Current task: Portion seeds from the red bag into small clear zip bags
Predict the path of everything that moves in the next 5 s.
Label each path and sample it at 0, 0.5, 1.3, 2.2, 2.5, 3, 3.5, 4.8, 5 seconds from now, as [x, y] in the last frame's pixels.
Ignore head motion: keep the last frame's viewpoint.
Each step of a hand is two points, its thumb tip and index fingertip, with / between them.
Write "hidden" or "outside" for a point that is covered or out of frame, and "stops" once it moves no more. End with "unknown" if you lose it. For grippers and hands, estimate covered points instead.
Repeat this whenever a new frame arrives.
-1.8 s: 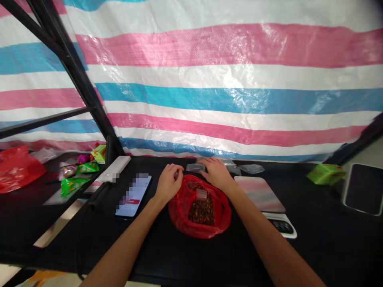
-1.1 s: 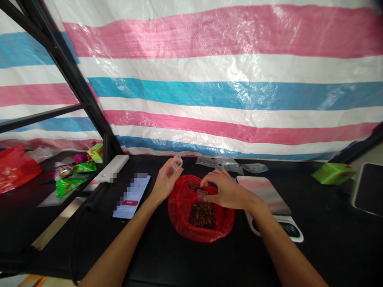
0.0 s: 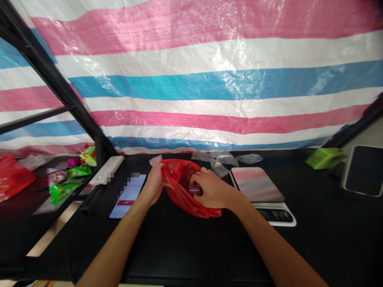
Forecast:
red plastic bag of seeds: [189, 190] [192, 193] [197, 198] [199, 202] [199, 202] [199, 202] [199, 202] [196, 195] [195, 194]
small clear scoop cup: [194, 189] [200, 194] [194, 185] [195, 171] [191, 176] [189, 176] [187, 176] [196, 190] [194, 187]
small clear zip bag: [157, 162] [161, 165] [167, 169] [176, 172] [179, 176] [181, 179] [182, 181] [179, 183] [174, 179]
right hand: [196, 196]/[194, 190] [202, 205]/[200, 196] [195, 191]/[192, 187] [198, 176]/[195, 171] [195, 181]/[191, 175] [194, 180]/[186, 173] [190, 178]/[185, 172] [204, 195]/[194, 191] [200, 193]/[190, 189]

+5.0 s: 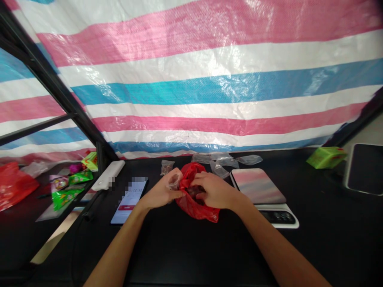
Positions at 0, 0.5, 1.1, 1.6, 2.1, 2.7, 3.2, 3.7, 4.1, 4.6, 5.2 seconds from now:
small clear scoop cup: [195, 190] [195, 187] [185, 179] [185, 180] [198, 193] [199, 196] [201, 190] [198, 182] [192, 178] [187, 181] [197, 191]
small clear zip bag: [175, 182] [173, 183] [179, 184] [179, 186] [180, 186] [186, 201] [185, 195] [184, 190] [184, 187] [182, 188] [180, 188]
left hand: [188, 193]/[179, 184] [186, 186]/[180, 180] [194, 185]/[191, 180] [194, 184]/[193, 178] [189, 186]/[184, 186] [189, 207]/[189, 201] [192, 202]/[187, 195] unknown
right hand: [201, 195]/[191, 192] [199, 194]/[193, 189] [192, 185]/[185, 175] [188, 185]/[181, 176] [203, 194]/[198, 190] [207, 197]/[196, 196] [205, 196]/[194, 197] [202, 184]/[196, 181] [196, 182]/[191, 176] [190, 184]/[184, 174] [204, 193]/[198, 189]

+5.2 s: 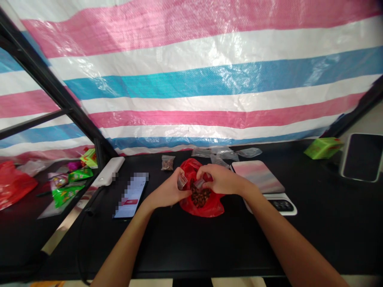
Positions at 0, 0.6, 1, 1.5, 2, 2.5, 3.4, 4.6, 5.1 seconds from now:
red plastic bag of seeds: [200, 195] [196, 188] [196, 190] [199, 190] [198, 193] [198, 193] [198, 193] [200, 191] [208, 198]
small clear scoop cup: [199, 184] [193, 182] [191, 180] [191, 177] [191, 169] [184, 175] [193, 166] [200, 184] [200, 184]
small clear zip bag: [182, 182] [172, 183] [174, 183] [172, 182] [179, 175] [180, 180] [178, 174] [202, 159] [263, 158]
left hand: [190, 192]/[187, 180] [180, 182]/[178, 174] [182, 181]/[180, 172] [178, 170]/[177, 169] [188, 177]/[186, 174] [192, 178]/[189, 174] [187, 173]/[182, 169] [190, 190]/[185, 172] [202, 206]/[201, 199]
right hand: [205, 185]/[199, 181] [198, 184]/[193, 180] [196, 182]/[193, 176] [198, 178]/[190, 175] [197, 172]/[190, 166] [192, 175]/[179, 171] [196, 170]/[187, 163] [212, 149]/[212, 146] [270, 160]/[265, 162]

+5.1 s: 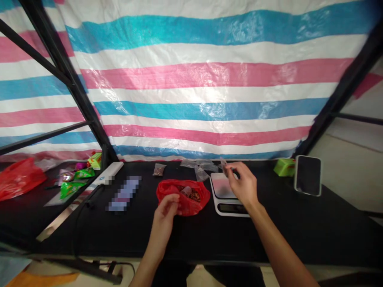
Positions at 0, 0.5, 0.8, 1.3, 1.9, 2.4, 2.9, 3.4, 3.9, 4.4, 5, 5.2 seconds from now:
small clear zip bag: [226, 168] [223, 180] [223, 180] [223, 180] [223, 180] [223, 180] [223, 180] [223, 180] [223, 180] [222, 181] [199, 187] [199, 190]
left hand: [177, 200]/[178, 197] [164, 195]/[165, 193] [160, 200]/[167, 192] [156, 202]/[159, 191] [161, 201]/[166, 185] [158, 202]/[166, 185] [158, 197]/[164, 184] [160, 202]/[164, 190] [172, 164]/[175, 164] [172, 172]/[175, 171] stops
right hand: [229, 169]/[226, 170] [221, 184]/[218, 185] [205, 201]/[196, 192] [197, 198]/[198, 201] [202, 208]/[197, 195] [203, 200]/[198, 185] [201, 206]/[194, 186] [221, 196]/[217, 187] [238, 194]/[241, 182] [220, 186]/[213, 173] [198, 189]/[193, 183] [196, 192]/[189, 185]

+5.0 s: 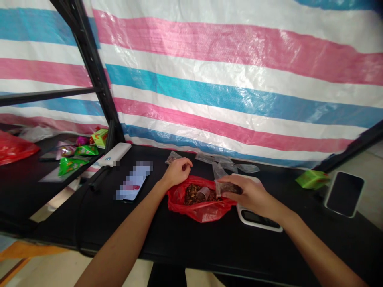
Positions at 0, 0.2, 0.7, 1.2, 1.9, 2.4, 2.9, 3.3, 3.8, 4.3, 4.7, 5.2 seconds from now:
small clear scoop cup: [203, 194] [203, 194] [203, 194] [203, 194] [203, 194] [203, 194] [203, 194] [203, 194] [203, 194] [207, 184] [203, 187] [197, 187]
small clear zip bag: [226, 188] [224, 192] [224, 192] [251, 186] [252, 192] [252, 192] [251, 186] [227, 166] [190, 164] [184, 170] [185, 176] [186, 170]
left hand: [188, 166]/[193, 168] [188, 167]/[194, 168] [188, 166]/[193, 168] [188, 166]/[193, 168] [189, 167]/[193, 169] [189, 167]/[193, 168] [191, 168]/[195, 169] [200, 169]/[201, 163] [202, 166]/[199, 163] [194, 177]/[193, 174] [190, 184]/[192, 181] [196, 175]/[196, 172]
right hand: [225, 191]/[219, 182] [222, 194]/[213, 184] [222, 197]/[213, 181] [247, 189]/[242, 177] [285, 176]/[279, 174] [271, 178]/[264, 176] [252, 184]/[253, 179] [234, 166]/[235, 167] [212, 186]/[203, 179] [212, 186]/[204, 182] [204, 192]/[200, 189] [199, 192]/[196, 184]

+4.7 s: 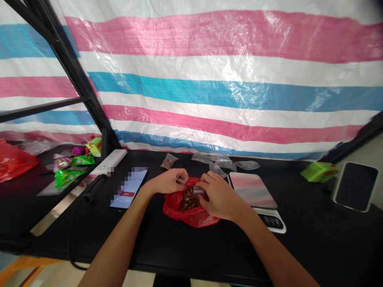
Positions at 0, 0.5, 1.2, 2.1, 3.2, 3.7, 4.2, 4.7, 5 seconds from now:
small clear scoop cup: [199, 190] [194, 190] [194, 173] [197, 171] [194, 187] [194, 185] [198, 174] [200, 167] [194, 187]
small clear zip bag: [181, 179] [182, 172] [187, 175] [189, 175] [177, 176] [179, 174] [187, 174] [185, 170] [181, 162]
left hand: [185, 188]/[187, 184] [190, 178]/[191, 174] [195, 179]/[196, 175] [203, 178]/[200, 174] [185, 183]/[186, 181] [189, 180]/[189, 176] [198, 179]/[195, 177] [197, 176]/[194, 169] [188, 168]/[185, 157]
right hand: [200, 196]/[195, 192] [194, 195]/[191, 187] [199, 180]/[193, 168] [203, 175]/[197, 166] [198, 192]/[193, 186] [196, 190]/[194, 184] [201, 178]/[197, 169] [207, 174]/[200, 164] [200, 187]/[194, 183]

